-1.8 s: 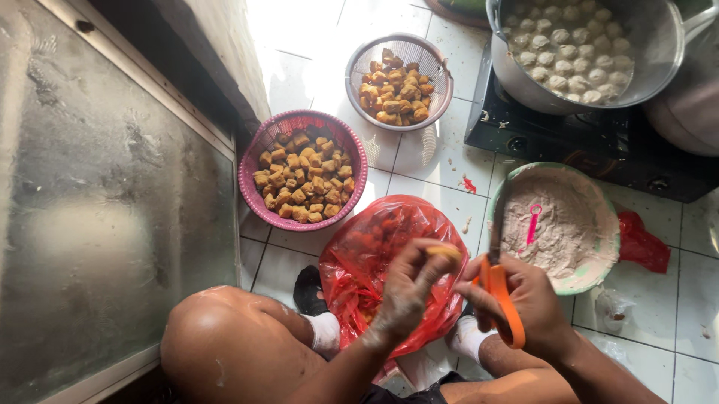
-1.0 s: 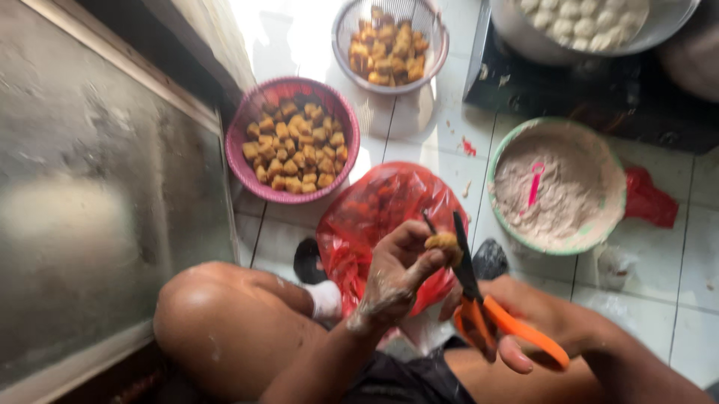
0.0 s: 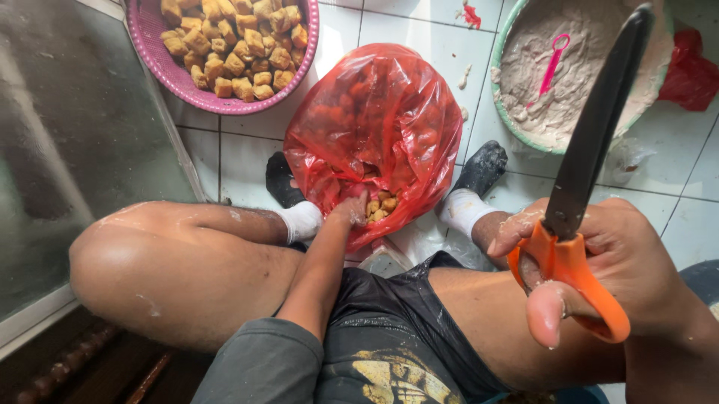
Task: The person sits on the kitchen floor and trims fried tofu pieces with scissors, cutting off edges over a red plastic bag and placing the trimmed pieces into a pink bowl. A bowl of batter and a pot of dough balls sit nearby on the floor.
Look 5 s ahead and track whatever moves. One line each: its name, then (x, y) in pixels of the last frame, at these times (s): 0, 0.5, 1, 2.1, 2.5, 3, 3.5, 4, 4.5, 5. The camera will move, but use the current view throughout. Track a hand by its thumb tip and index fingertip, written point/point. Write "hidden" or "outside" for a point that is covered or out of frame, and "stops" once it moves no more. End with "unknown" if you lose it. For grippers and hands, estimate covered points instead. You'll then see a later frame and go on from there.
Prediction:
orange-handled scissors: (558, 236) (548, 213) (520, 251) (476, 209) (509, 163) (470, 249) (475, 234) (542, 232) (543, 246) (516, 250)
fried tofu piece: hidden hidden (417, 61) (321, 61) hidden hidden hidden hidden hidden hidden
fried tofu piece: hidden hidden hidden hidden hidden (372, 82) (433, 174) hidden hidden hidden
left hand: (370, 222)/(369, 188) (378, 221)/(363, 201) (404, 80)/(433, 36) (314, 76)/(337, 81) (477, 173)/(485, 86) (330, 95)/(364, 62) (420, 178)/(430, 169) (370, 159)/(376, 159) (381, 214)/(379, 191) (390, 211)/(388, 193)
right hand: (544, 317)/(508, 253) (534, 281)/(508, 226) (582, 360)/(457, 238) (463, 262)/(458, 235) (464, 200)/(470, 198) (468, 326)/(436, 270) (459, 309)/(458, 260) (522, 309)/(497, 242) (522, 323)/(495, 245) (485, 327)/(470, 254)

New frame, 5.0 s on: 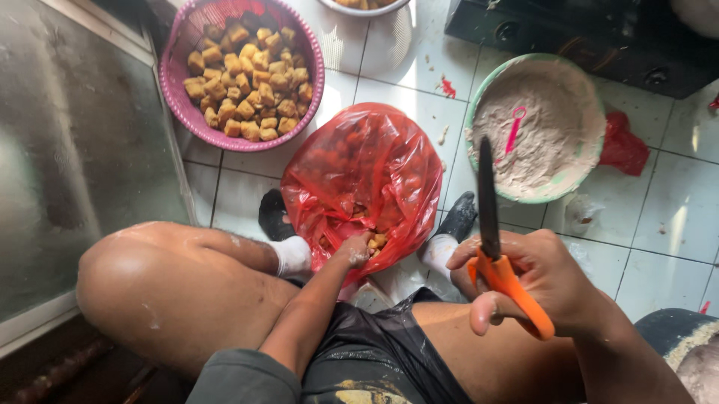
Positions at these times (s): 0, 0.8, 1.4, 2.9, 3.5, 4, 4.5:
orange-handled scissors: (492, 260) (486, 257) (468, 240) (446, 264) (496, 239) (512, 247) (501, 241)
fried tofu piece: hidden (424, 135) (429, 170) hidden hidden hidden hidden
left hand: (379, 249)/(378, 233) (420, 142)/(443, 126) (431, 181)/(444, 177) (411, 198)/(417, 162) (367, 187)/(363, 190) (366, 259)/(365, 238) (374, 250)/(371, 226)
right hand: (470, 323)/(456, 266) (537, 333)/(439, 268) (468, 301)/(440, 256) (500, 331)/(413, 291) (490, 291)/(464, 257) (509, 300)/(470, 262) (494, 292)/(466, 256)

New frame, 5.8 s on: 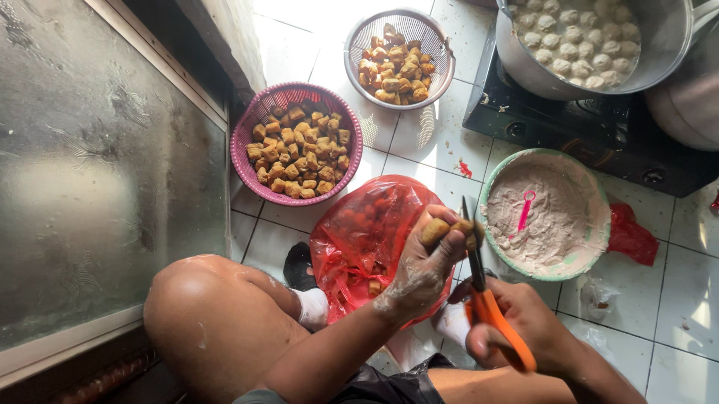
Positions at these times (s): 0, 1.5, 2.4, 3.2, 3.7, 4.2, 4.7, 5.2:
orange-handled scissors: (481, 292) (500, 295) (459, 319) (593, 283) (304, 326) (341, 193) (494, 248) (474, 316)
fried tofu piece: (434, 232) (375, 174) (424, 242) hidden hidden hidden hidden hidden
fried tofu piece: hidden hidden hidden hidden hidden hidden (433, 237) (432, 215)
left hand: (455, 236)/(454, 225) (362, 180)/(380, 161) (406, 244)/(445, 227) (402, 297)/(388, 283) (415, 320)/(400, 298) (392, 319)/(379, 298) (438, 245)/(433, 235) (421, 215)/(441, 209)
right hand: (472, 332)/(460, 303) (484, 342)/(477, 312) (456, 375)/(442, 338) (566, 326)/(540, 290) (252, 343)/(258, 293) (344, 207)/(339, 181) (477, 285)/(468, 261) (503, 375)/(457, 347)

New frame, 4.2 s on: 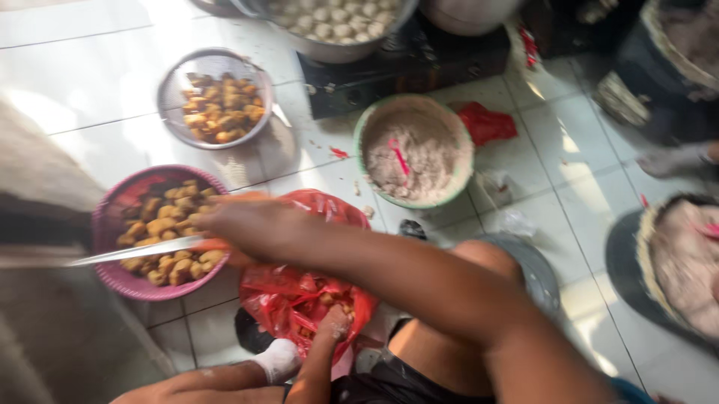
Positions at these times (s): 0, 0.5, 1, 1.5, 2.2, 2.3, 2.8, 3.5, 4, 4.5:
orange-handled scissors: (202, 241) (347, 203) (349, 264) (375, 232) (329, 276) (322, 271) (378, 237) (399, 243) (395, 242) (388, 239)
fried tofu piece: hidden (327, 220) (276, 211) hidden hidden hidden hidden hidden hidden hidden
fried tofu piece: hidden hidden hidden (227, 232) (252, 232) (275, 239) hidden hidden hidden hidden
left hand: (353, 304)/(334, 296) (333, 224)/(328, 219) (264, 217)/(284, 201) (201, 227)/(223, 206) (238, 239)/(244, 197) (262, 247)/(264, 206) (287, 244)/(297, 247) (362, 314)/(344, 290) (363, 308)/(358, 299) (343, 266)/(331, 263)
right hand: (212, 251)/(194, 233) (350, 239)/(340, 224) (375, 293)/(363, 295) (380, 268)/(375, 247) (342, 285)/(343, 299) (346, 286)/(337, 310) (389, 272)/(374, 261) (409, 296)/(386, 263) (407, 294)/(382, 260) (400, 286)/(378, 259)

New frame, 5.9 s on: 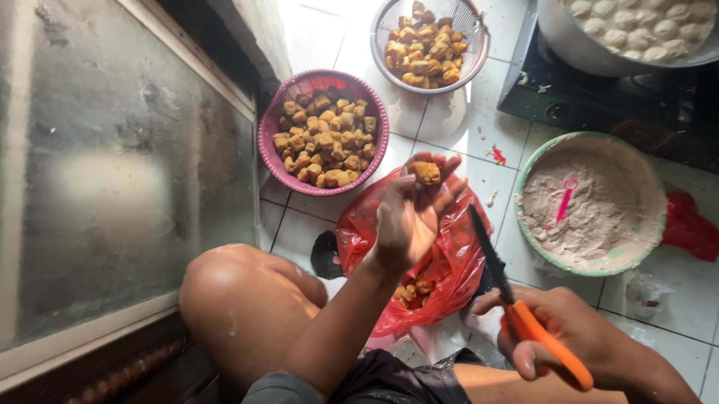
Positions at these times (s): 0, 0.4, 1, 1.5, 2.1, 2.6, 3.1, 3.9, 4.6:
orange-handled scissors: (509, 302) (506, 307) (565, 309) (590, 332) (569, 332) (576, 339) (560, 336) (566, 330) (541, 323)
fried tofu piece: (426, 173) (456, 200) (346, 181) hidden hidden hidden hidden hidden hidden
left hand: (409, 177)/(428, 161) (435, 204)/(465, 201) (366, 173)/(338, 153) (398, 288)/(396, 276) (387, 265)/(381, 237) (394, 266)/(392, 251) (392, 269)/(390, 263) (380, 277)/(362, 239) (458, 191)/(486, 191)
right hand: (503, 369)/(479, 312) (545, 377)/(471, 324) (554, 367)/(538, 319) outside/(550, 334) (563, 400)/(536, 331) outside/(542, 333) (545, 403)/(532, 337) (543, 382)/(534, 330) (565, 391)/(497, 330)

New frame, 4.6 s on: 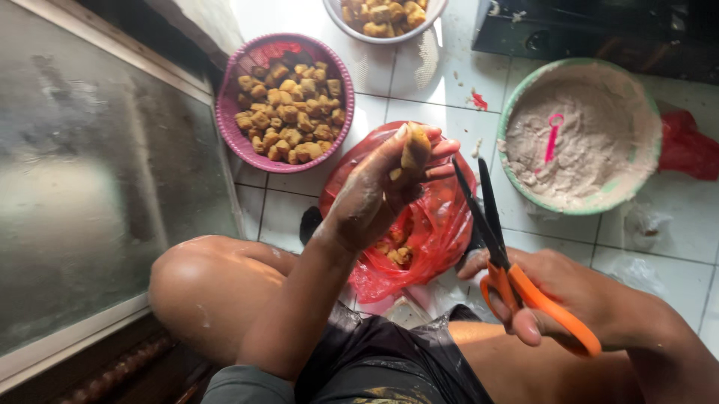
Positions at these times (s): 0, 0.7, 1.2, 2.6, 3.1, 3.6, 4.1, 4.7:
orange-handled scissors: (501, 265) (466, 270) (476, 263) (489, 260) (497, 248) (546, 265) (543, 267) (530, 255)
fried tofu piece: (416, 148) (401, 146) (439, 206) hidden hidden hidden hidden hidden
fried tofu piece: hidden hidden (409, 225) (417, 135) (447, 187) hidden hidden hidden
left hand: (405, 138)/(438, 134) (379, 153)/(401, 141) (432, 215)/(445, 195) (398, 141)/(409, 86) (444, 194)/(446, 137) (415, 233)/(419, 241) (398, 262)/(405, 239) (386, 254)/(379, 249)
right hand: (520, 330)/(463, 278) (483, 334)/(462, 305) (465, 322)/(460, 287) (521, 330)/(455, 275) (483, 304)/(475, 264) (525, 333)/(512, 274) (524, 331)/(511, 273) (505, 325)/(499, 267)

